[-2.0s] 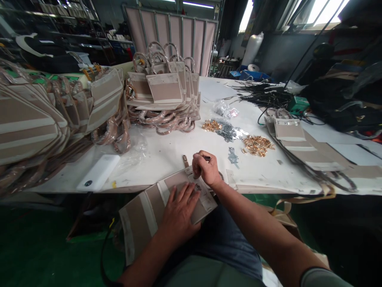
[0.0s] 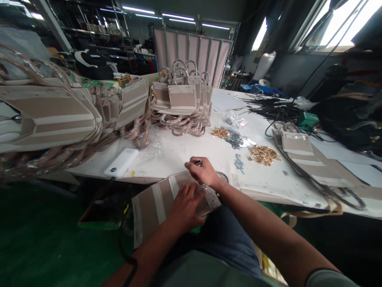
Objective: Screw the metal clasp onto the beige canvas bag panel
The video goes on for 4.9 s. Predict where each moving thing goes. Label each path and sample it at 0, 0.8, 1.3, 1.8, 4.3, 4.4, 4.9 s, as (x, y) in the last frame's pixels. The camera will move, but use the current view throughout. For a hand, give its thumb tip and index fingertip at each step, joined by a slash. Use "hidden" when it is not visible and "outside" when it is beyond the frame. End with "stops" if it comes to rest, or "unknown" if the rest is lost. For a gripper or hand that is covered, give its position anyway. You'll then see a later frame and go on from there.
beige canvas bag panel with handles and clasp: (173, 206) (176, 207) (166, 207) (139, 207) (196, 245) (214, 236) (214, 221)
small dark-handled screwdriver tool: (196, 163) (210, 169) hidden hidden hidden (294, 135) (215, 177)
right hand: (185, 164)/(194, 174) (200, 161)/(206, 173) unknown

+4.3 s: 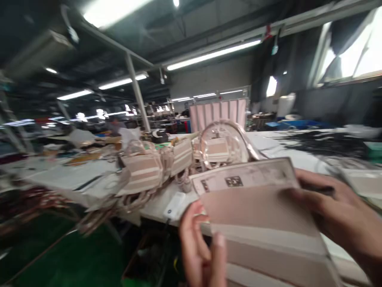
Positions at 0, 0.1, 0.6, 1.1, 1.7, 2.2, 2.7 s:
beige canvas bag panel with handles and clasp: (269, 247) (281, 248) (284, 275) (283, 247) (290, 249) (289, 245) (285, 238)
small dark-handled screwdriver tool: hidden (316, 175) (270, 218) (257, 204) (260, 203) (252, 212) (248, 206)
left hand: (217, 230)/(193, 201) (204, 219)/(184, 197) (244, 246)/(247, 245) (246, 234)/(246, 237) (247, 227)/(248, 235) stops

